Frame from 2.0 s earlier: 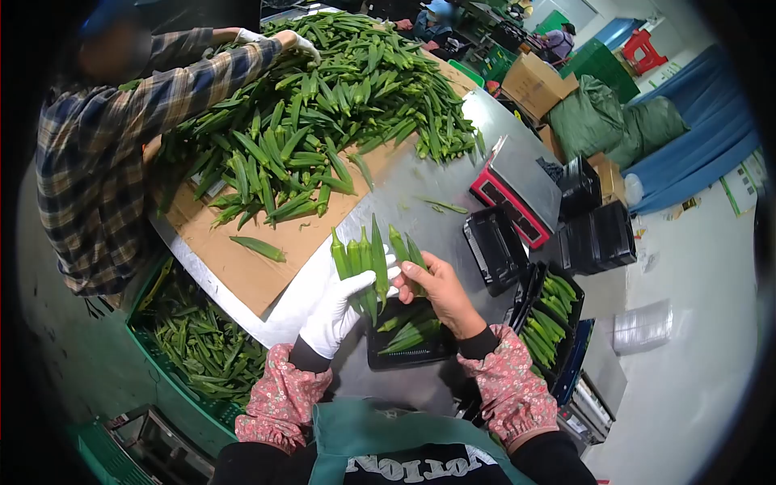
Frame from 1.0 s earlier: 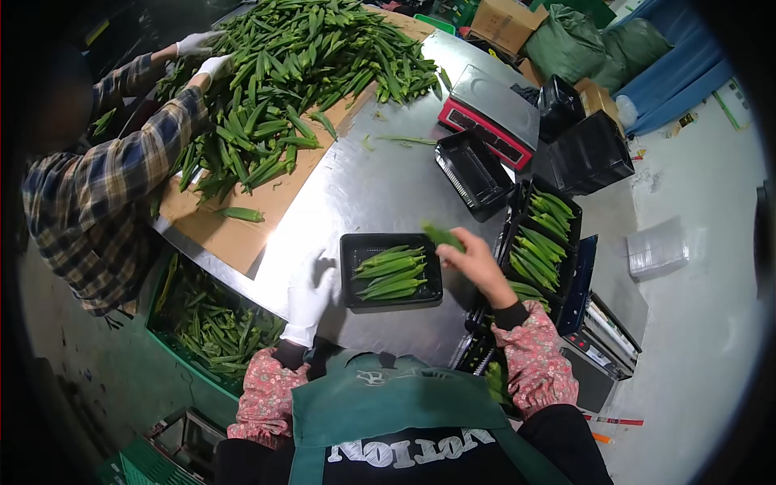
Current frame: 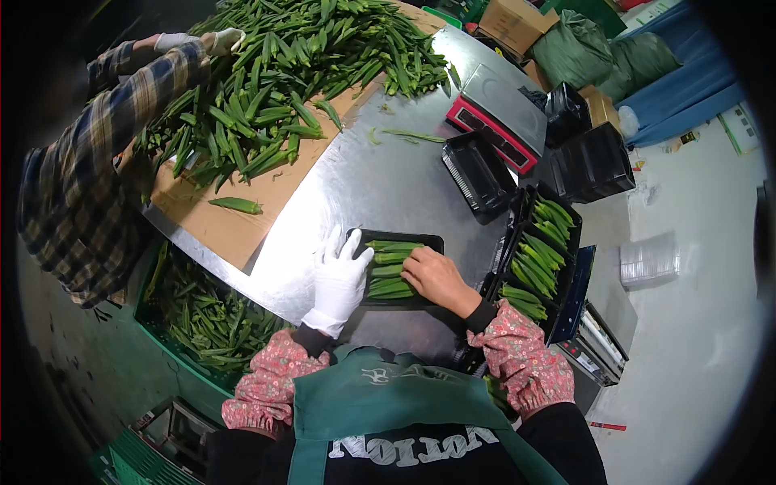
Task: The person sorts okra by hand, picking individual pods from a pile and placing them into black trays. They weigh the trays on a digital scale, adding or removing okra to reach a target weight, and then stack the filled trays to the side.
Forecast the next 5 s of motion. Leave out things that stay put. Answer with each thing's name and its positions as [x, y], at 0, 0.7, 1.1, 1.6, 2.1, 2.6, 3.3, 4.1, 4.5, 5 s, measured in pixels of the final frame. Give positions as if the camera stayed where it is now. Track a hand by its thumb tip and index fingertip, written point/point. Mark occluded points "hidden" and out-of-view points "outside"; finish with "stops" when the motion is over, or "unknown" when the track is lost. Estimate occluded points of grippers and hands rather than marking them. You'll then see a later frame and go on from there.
okra pod: [236, 205] [236, 205] [236, 205] [236, 205] [236, 205] [248, 206] [288, 202] [291, 212] [329, 254] [344, 282]
okra pod: hidden hidden hidden hidden hidden hidden hidden [326, 166] [356, 218] [361, 268]
okra pod: hidden hidden hidden hidden hidden hidden hidden [334, 155] [373, 206] [372, 249]
left hand: [359, 270]/[368, 250] [370, 264]/[372, 255] [381, 272]/[372, 256] [364, 266]/[360, 270] [197, 352]/[198, 350] [247, 212]/[241, 199] [280, 188]/[297, 179] [279, 190]/[300, 172] [311, 229]/[338, 212] [342, 263]/[348, 251]
right hand: [404, 274]/[410, 270] [407, 259]/[410, 247] [402, 262]/[411, 251] [392, 279]/[400, 262] [397, 278]/[397, 262] [366, 264]/[368, 251] [273, 116]/[269, 101] [336, 157]/[320, 162] [377, 205]/[351, 204] [374, 268]/[364, 253]

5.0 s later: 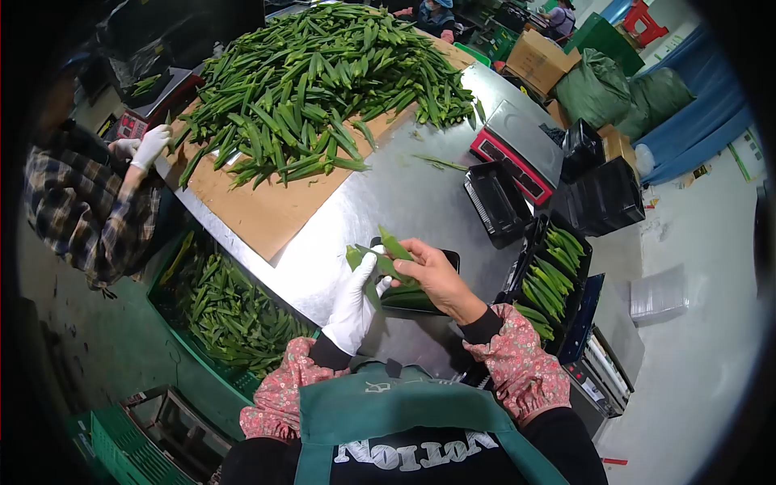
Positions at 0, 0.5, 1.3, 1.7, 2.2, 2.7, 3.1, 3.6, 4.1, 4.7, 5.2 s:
black plastic tray: [418, 281] [418, 281] [418, 281] [418, 281] [418, 281] [413, 278] [469, 209] [537, 137] stops
okra pod: [383, 264] [208, 320] [384, 272] hidden hidden hidden hidden hidden hidden hidden hidden
okra pod: [395, 247] [436, 241] [420, 269] [442, 256] [421, 256] hidden hidden hidden hidden hidden hidden
okra pod: [348, 164] [348, 164] [348, 164] [348, 164] [348, 164] [348, 164] [348, 164] [348, 164] [348, 164] [349, 164] [358, 144]
left hand: [367, 257]/[373, 249] [216, 310]/[212, 299] [364, 270]/[376, 250] [307, 285]/[318, 279] [343, 286]/[352, 283] [371, 294]/[368, 283] [353, 239]/[357, 228] [365, 243]/[367, 231] [366, 242]/[368, 233] stops
right hand: [395, 264]/[388, 252] [445, 253]/[431, 247] [405, 287]/[405, 278] [438, 268]/[440, 256] [425, 267]/[425, 251] [448, 267]/[452, 253] [496, 229]/[496, 218] [547, 158]/[544, 164] [527, 165]/[521, 168] [362, 162]/[366, 160] [350, 147]/[360, 140]

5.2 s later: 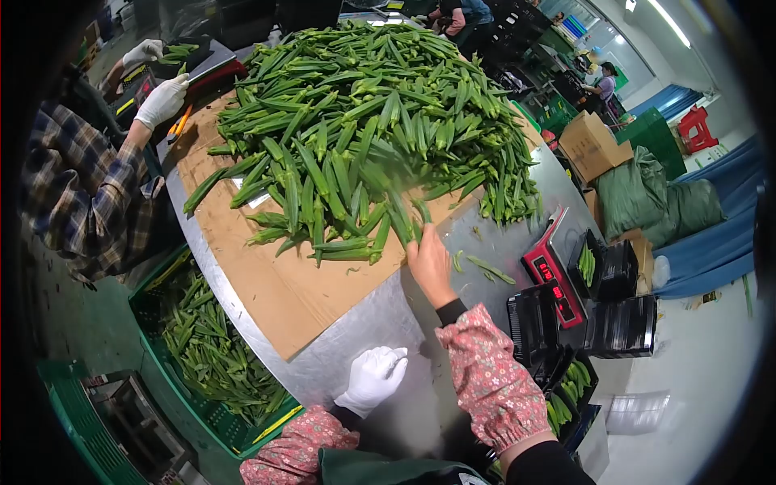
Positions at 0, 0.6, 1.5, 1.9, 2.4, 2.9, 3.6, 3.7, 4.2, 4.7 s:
okra pod: [416, 233] [443, 304] [375, 346] [334, 336] [253, 338] [319, 324] [302, 388] [271, 404] [269, 378] [293, 359]
okra pod: [403, 221] [430, 299] [407, 367] [393, 383] hidden hidden hidden hidden hidden hidden
okra pod: hidden [402, 218] [402, 218] [402, 218] [401, 212] [410, 284] [367, 395] hidden hidden hidden
okra pod: hidden [381, 234] [381, 234] [381, 234] [381, 234] [381, 234] [381, 234] [381, 234] [381, 234] [393, 291]
left hand: [404, 362]/[405, 355] [398, 357]/[400, 353] [386, 365]/[393, 351] [355, 361]/[356, 359] [255, 337]/[263, 327] [324, 328]/[336, 311] [326, 410]/[318, 391] [298, 425]/[287, 404] [280, 385]/[281, 369] [308, 369]/[309, 353]
right hand: [409, 241]/[422, 236] [442, 302]/[423, 314] [433, 356]/[413, 339] [395, 383]/[395, 350] [402, 235]/[414, 222] [425, 301]/[408, 286] [381, 411]/[371, 386] [348, 445]/[332, 416] [367, 259]/[391, 235] [421, 320]/[412, 306]

